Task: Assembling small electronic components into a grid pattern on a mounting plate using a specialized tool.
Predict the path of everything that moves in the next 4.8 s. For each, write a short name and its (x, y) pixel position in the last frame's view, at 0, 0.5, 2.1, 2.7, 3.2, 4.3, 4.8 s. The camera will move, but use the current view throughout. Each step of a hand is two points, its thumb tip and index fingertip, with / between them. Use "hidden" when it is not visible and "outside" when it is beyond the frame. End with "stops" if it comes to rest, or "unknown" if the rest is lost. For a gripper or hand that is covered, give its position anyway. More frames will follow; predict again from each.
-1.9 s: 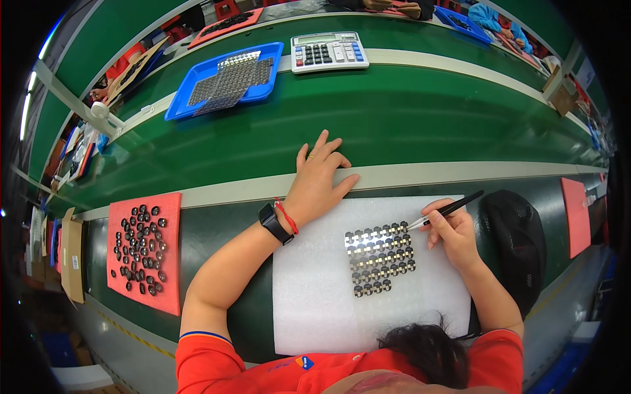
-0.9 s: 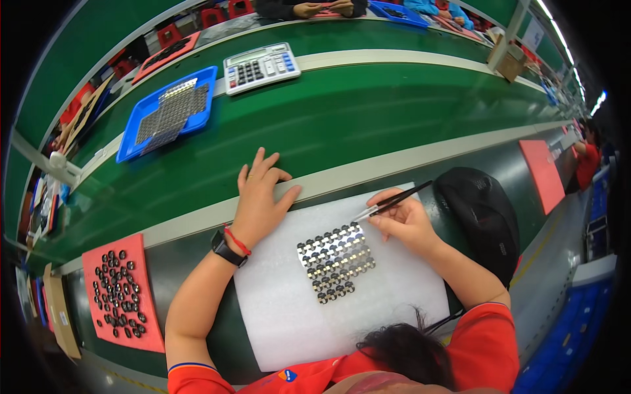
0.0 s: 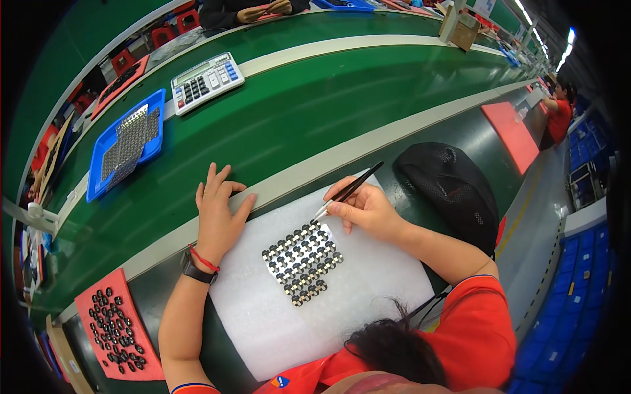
left hand: (251, 198)/(241, 191) (247, 197)/(239, 189) (244, 196)/(237, 189) (244, 197)/(237, 188) (242, 197)/(235, 188) (78, 383)/outside unknown
right hand: (332, 206)/(328, 198) (332, 195)/(327, 196) (332, 186)/(323, 198) (333, 189)/(324, 194) (332, 188)/(322, 191) (355, 184)/(345, 187) (350, 184)/(341, 186)

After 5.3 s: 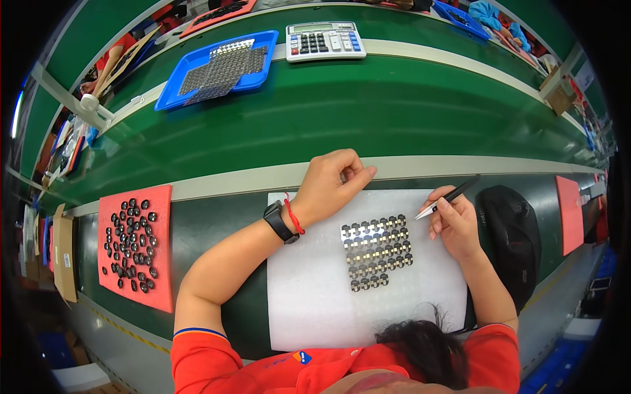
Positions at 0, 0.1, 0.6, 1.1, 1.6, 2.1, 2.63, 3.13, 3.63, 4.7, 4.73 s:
black tweezers with silver tips: (447, 198) (447, 198) (447, 196) (473, 158) (417, 50) (405, 29) (423, 55) (430, 38) (287, 139) (430, 177) (428, 178)
left hand: (372, 171)/(354, 177) (377, 175)/(357, 182) (374, 178)/(359, 182) (379, 176)/(360, 181) (383, 182)/(363, 188) (375, 183)/(356, 187) (373, 185)/(353, 189) (366, 185)/(351, 188) (371, 185)/(354, 188) (377, 184)/(359, 188) (377, 184)/(358, 188)

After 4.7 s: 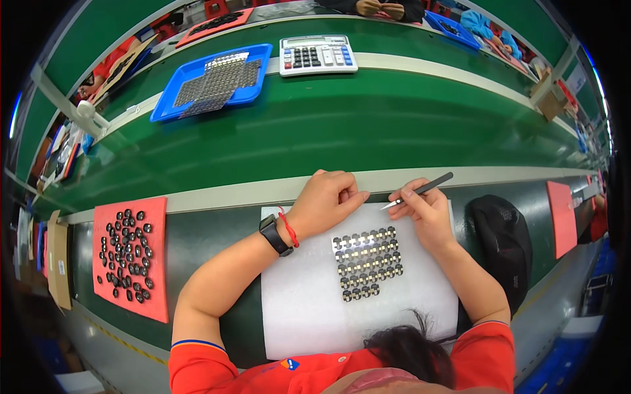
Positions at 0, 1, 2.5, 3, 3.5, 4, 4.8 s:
black tweezers with silver tips: (417, 191) (413, 193) (410, 190) (412, 190) (413, 192) (414, 192) (398, 190)
left hand: (366, 197)/(349, 201) (364, 197)/(346, 200) outside unknown
right hand: (408, 188)/(404, 189) (401, 192)/(398, 192) (398, 190)/(394, 192) (398, 191)/(394, 193) (399, 191)/(395, 193) (402, 190)/(398, 191) (396, 202)/(399, 189)

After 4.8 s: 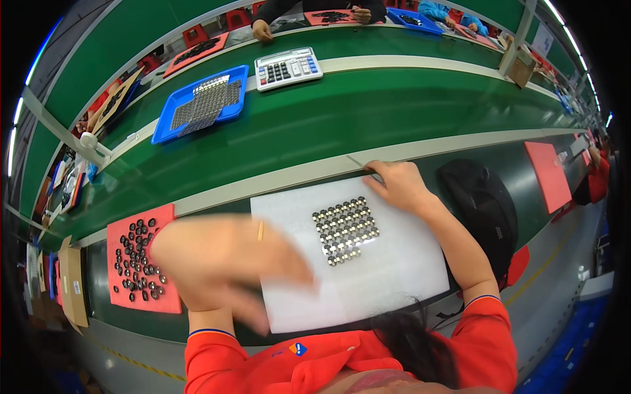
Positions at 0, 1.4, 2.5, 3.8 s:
black tweezers with silver tips: (368, 168) (364, 178) (359, 184) (363, 193)
right hand: (367, 178)/(369, 167) (367, 183)/(367, 172) (365, 189)/(364, 179) (370, 199)/(366, 188)

